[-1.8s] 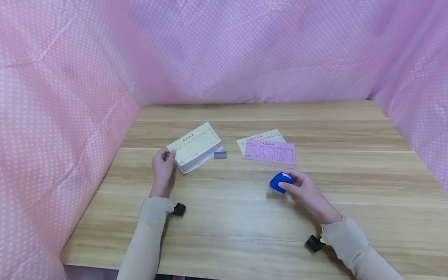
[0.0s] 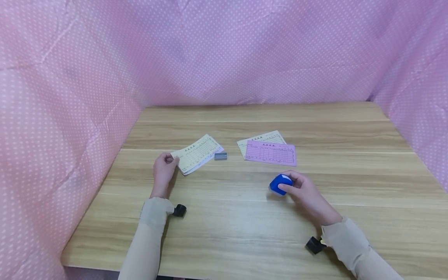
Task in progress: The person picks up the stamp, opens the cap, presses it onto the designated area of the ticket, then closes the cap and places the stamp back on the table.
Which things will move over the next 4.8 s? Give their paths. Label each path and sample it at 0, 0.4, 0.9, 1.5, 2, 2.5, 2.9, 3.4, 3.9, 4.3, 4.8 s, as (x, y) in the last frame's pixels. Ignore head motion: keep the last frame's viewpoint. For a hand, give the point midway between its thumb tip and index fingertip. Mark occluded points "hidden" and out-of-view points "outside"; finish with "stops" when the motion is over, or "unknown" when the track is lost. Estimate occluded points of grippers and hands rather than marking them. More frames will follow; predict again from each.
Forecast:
left hand: (172, 158) (171, 157) (172, 159) (189, 151) (216, 145) (238, 145) (246, 145) (250, 145) stops

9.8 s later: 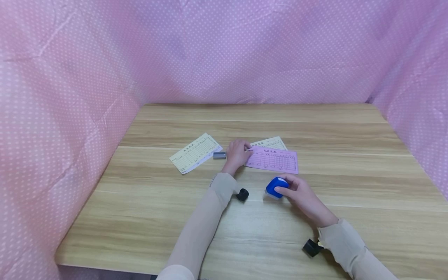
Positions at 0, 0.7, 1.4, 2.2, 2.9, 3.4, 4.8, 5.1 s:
pink paper ticket: (272, 159) (273, 156) (270, 149) (271, 147) (267, 155) (262, 163) (252, 174) (253, 176)
left hand: (251, 150) (252, 148) (250, 142) (249, 140) (244, 148) (240, 155) (231, 168) (230, 171)

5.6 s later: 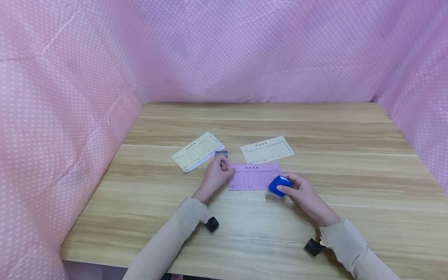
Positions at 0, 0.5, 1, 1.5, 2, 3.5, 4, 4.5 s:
blue stamp: (279, 185) (279, 185) (280, 184) (286, 177) (281, 181) (277, 184) (277, 184) hidden
left hand: (231, 169) (240, 173) (243, 176) (244, 180) stops
right hand: (276, 183) (276, 183) (277, 182) (284, 173) (278, 183) stops

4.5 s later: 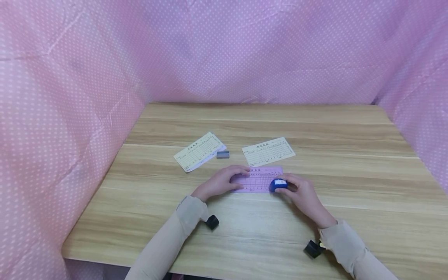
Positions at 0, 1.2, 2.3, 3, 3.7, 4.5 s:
left hand: (245, 183) (245, 184) (245, 184) (245, 184) (246, 183) (240, 172)

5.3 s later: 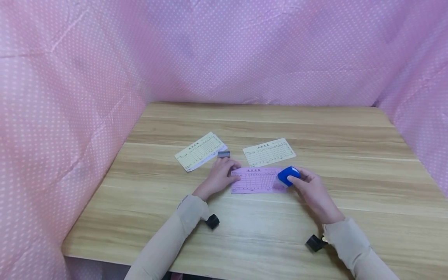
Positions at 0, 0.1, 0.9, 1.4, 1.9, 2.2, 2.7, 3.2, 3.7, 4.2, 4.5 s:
pink paper ticket: (257, 180) (257, 180) (256, 175) (254, 160) (227, 137) (213, 135) (201, 139) (200, 144) (200, 147) stops
left hand: (239, 174) (239, 174) (237, 175) (232, 163) (207, 148) (194, 143) (182, 145) (179, 147) (181, 151) stops

